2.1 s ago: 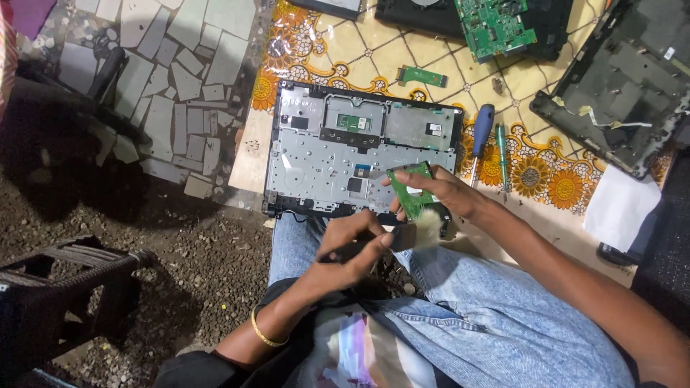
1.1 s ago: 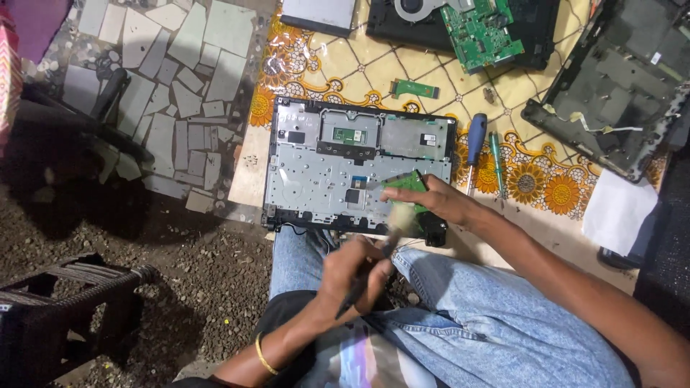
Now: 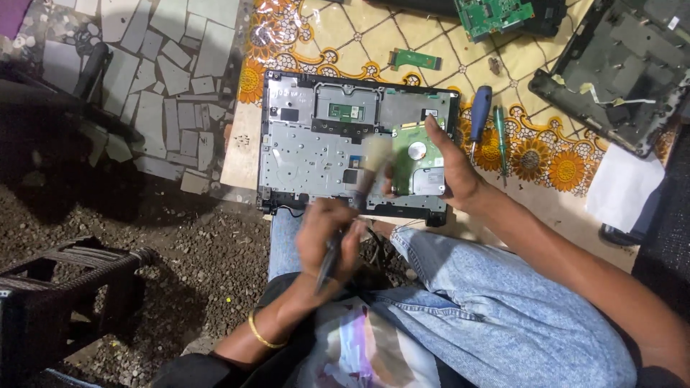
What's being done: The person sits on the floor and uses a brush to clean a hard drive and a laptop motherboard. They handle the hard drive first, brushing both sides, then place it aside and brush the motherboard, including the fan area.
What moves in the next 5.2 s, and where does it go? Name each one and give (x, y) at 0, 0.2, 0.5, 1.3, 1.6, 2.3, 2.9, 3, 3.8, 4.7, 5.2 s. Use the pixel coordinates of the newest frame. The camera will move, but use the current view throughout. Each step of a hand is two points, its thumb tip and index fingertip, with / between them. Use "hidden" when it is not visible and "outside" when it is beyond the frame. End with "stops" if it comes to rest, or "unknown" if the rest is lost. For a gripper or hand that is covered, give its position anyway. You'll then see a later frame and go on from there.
paintbrush with black handle: (354, 210) (415, 267) (327, 207) (260, 189) (259, 187) (245, 181) (246, 182) (257, 183) (364, 237) (387, 230) (371, 253)
laptop hard drive: (418, 162) (416, 160) (427, 149) (401, 41) (405, 47) (412, 51) stops
green laptop motherboard with fan: (487, 9) (487, 9) (487, 9) (487, 9) (487, 9) outside outside (513, 13) (463, 120) (430, 146) (426, 160)
left hand: (359, 224)/(356, 221) (422, 285)/(419, 281) (330, 219)/(327, 222) (263, 192)/(270, 201) (260, 184)/(268, 194) (242, 180)/(253, 188) (242, 186)/(252, 182) (255, 197)/(264, 184) (361, 262)/(370, 246) (375, 254)/(386, 237) (366, 269)/(376, 263)
right hand: (429, 119)/(377, 154) (429, 116)/(381, 154) (432, 116)/(392, 138) (377, 73)/(394, 12) (382, 71)/(400, 15) outside outside (529, 71)/(532, 54) (481, 181)/(486, 166) (479, 183)/(476, 175) (481, 186)/(471, 193)

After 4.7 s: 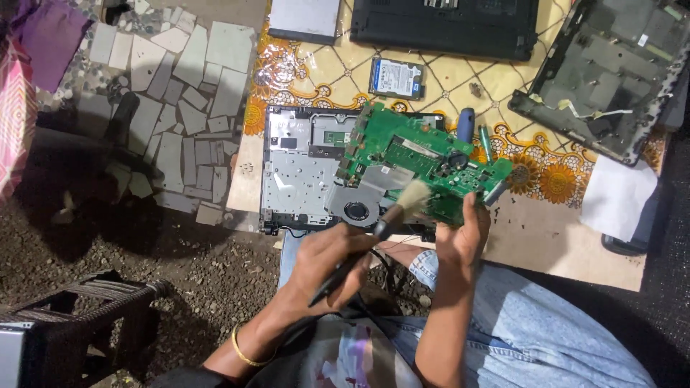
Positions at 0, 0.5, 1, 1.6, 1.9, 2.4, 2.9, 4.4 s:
paintbrush with black handle: (372, 238) (353, 256) (407, 304) (469, 360) (401, 329) (419, 321) (303, 194) (355, 175)
green laptop motherboard with fan: (415, 164) (411, 177) (410, 180) (412, 182) (407, 180) (408, 178) (411, 179) (425, 162)
left hand: (361, 260)/(371, 245) (347, 270)/(359, 267) unknown
right hand: (471, 198)/(468, 191) (473, 201)/(465, 208) (469, 201)/(466, 228) (473, 204)/(463, 216) (478, 209)/(470, 208) (470, 192)/(454, 193) (471, 198)/(464, 208) (455, 174)/(451, 167)

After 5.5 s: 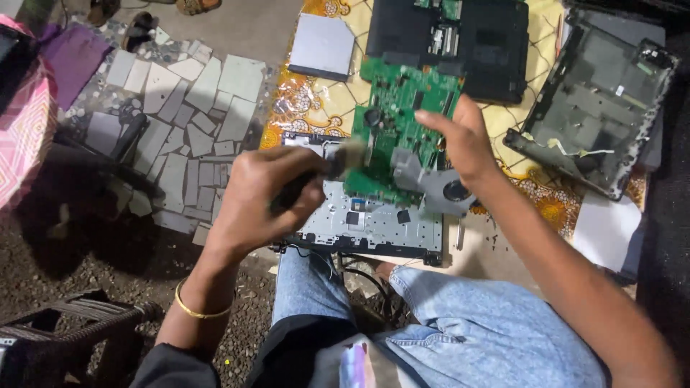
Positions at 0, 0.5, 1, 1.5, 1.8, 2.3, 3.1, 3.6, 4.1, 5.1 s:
paintbrush with black handle: (315, 176) (341, 171) (346, 168) (373, 203) (373, 232) (372, 218) (360, 211) (352, 226) (371, 248) (403, 245)
green laptop motherboard with fan: (404, 135) (394, 153) (393, 159) (394, 136) (398, 137) (385, 154) (407, 129) (427, 111) (436, 109) (436, 105)
left hand: (318, 183)/(324, 183) (332, 190)/(346, 182) (338, 205)/(347, 198) (363, 224)/(375, 216) (367, 238)/(381, 233) (364, 232)/(378, 227) (357, 235)/(367, 228) (345, 249)/(352, 245) (360, 260)/(365, 260) (394, 264)/(396, 256)
right hand: (434, 116)/(435, 99) (432, 138)/(425, 123) (424, 131)/(445, 122) (439, 114)/(444, 124) (439, 113)/(436, 126) (430, 120)/(420, 151) (471, 103)/(448, 129) (503, 100)/(490, 93) (515, 99)/(496, 94) (514, 97)/(494, 92)

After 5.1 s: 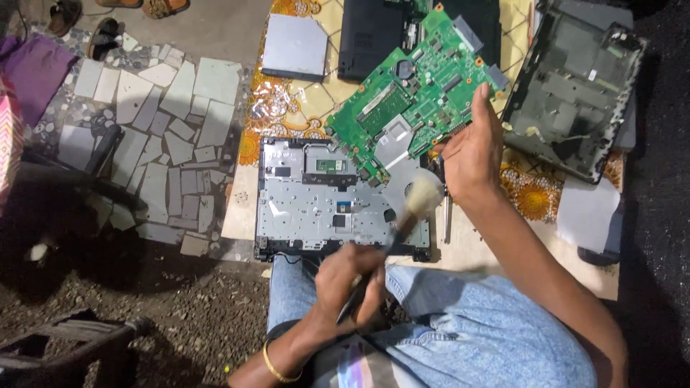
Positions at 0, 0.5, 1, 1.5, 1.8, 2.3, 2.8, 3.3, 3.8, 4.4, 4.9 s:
paintbrush with black handle: (388, 250) (390, 252) (343, 218) (361, 236) (355, 240) (327, 257) (360, 200) (360, 195) (360, 218) (356, 213) (358, 208)
green laptop motherboard with fan: (412, 102) (410, 103) (388, 125) (384, 139) (376, 154) (378, 159) (371, 148) (371, 144) (368, 145) stops
left hand: (380, 270)/(382, 261) (385, 266)/(389, 261) (338, 235)/(345, 225) (356, 251)/(362, 246) (351, 250)/(359, 245) (323, 245)/(344, 250) (380, 178)/(380, 171) (378, 170)/(380, 167) (375, 168)/(375, 168) stops
right hand: (488, 92)/(470, 85) (484, 94)/(465, 86) (457, 102)/(429, 107) (442, 113)/(423, 125) (435, 127)/(416, 151) (432, 131)/(420, 158) (412, 137)/(419, 182) (404, 135)/(411, 181) (399, 141)/(397, 176) (394, 150)/(376, 161) (393, 147)/(383, 172)

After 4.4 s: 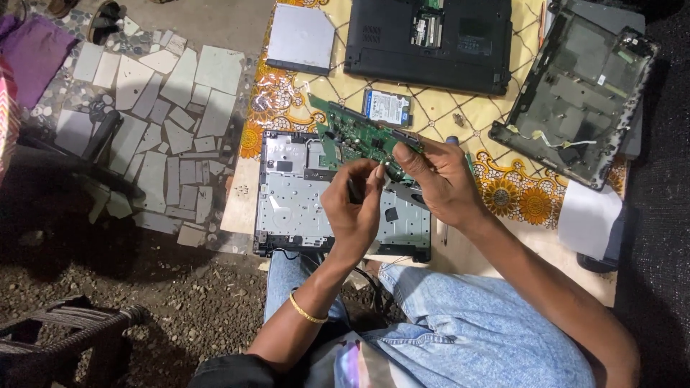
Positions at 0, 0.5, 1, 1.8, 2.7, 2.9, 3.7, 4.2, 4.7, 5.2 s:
paintbrush with black handle: (361, 210) (362, 205) (368, 244) (369, 254) (365, 262) (367, 262) (334, 228) (285, 229) (286, 222) (293, 217)
green laptop motherboard with fan: (369, 142) (370, 141) (398, 127) (417, 120) (403, 121) (396, 125) (388, 144) (389, 166) (382, 160) (379, 164)
left hand: (379, 168)/(379, 165) (379, 169)/(380, 163) (429, 230)/(425, 188) (416, 243)/(421, 213) (407, 247)/(417, 225) (414, 248)/(420, 229) (340, 224)/(341, 204) (307, 210)/(300, 174) (322, 187)/(313, 162) (318, 185)/(306, 162)
right hand: (402, 148)/(383, 159) (401, 145)/(390, 171) (437, 112)/(430, 157) (460, 102)/(455, 138) (452, 107)/(453, 140) (454, 106)/(452, 131) (440, 118)/(438, 137) (441, 111)/(433, 109) (431, 128)/(439, 100) (396, 157)/(403, 122)

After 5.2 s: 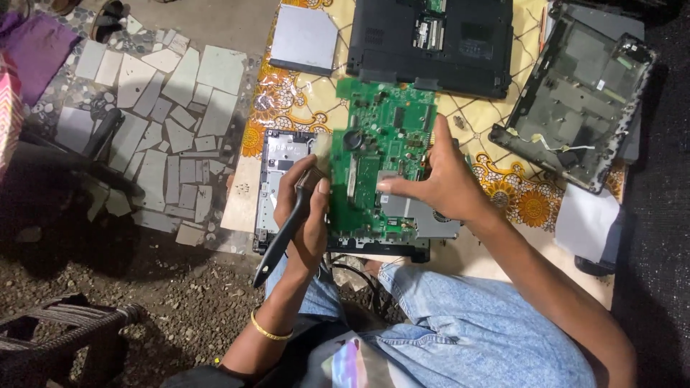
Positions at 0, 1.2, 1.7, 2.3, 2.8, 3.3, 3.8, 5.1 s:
paintbrush with black handle: (294, 213) (271, 216) (269, 222) (267, 213) (283, 220) (288, 224) (281, 222) (277, 219)
green laptop motherboard with fan: (381, 162) (354, 162) (346, 164) (353, 165) (370, 173) (366, 169) (353, 162) (361, 161)
left hand: (319, 182)/(308, 158) (308, 182)/(276, 160) (302, 184)/(270, 160) (304, 184)/(275, 155) (317, 188)/(291, 160) (318, 189)/(294, 166) (309, 188)/(282, 166) (299, 194)/(283, 172)
right hand: (397, 155)/(405, 121) (405, 209)/(407, 191) (397, 209)/(403, 192) (402, 214)/(412, 187) (389, 199)/(430, 203) (380, 196)/(418, 190) (368, 188)/(402, 170) (379, 190)/(414, 179)

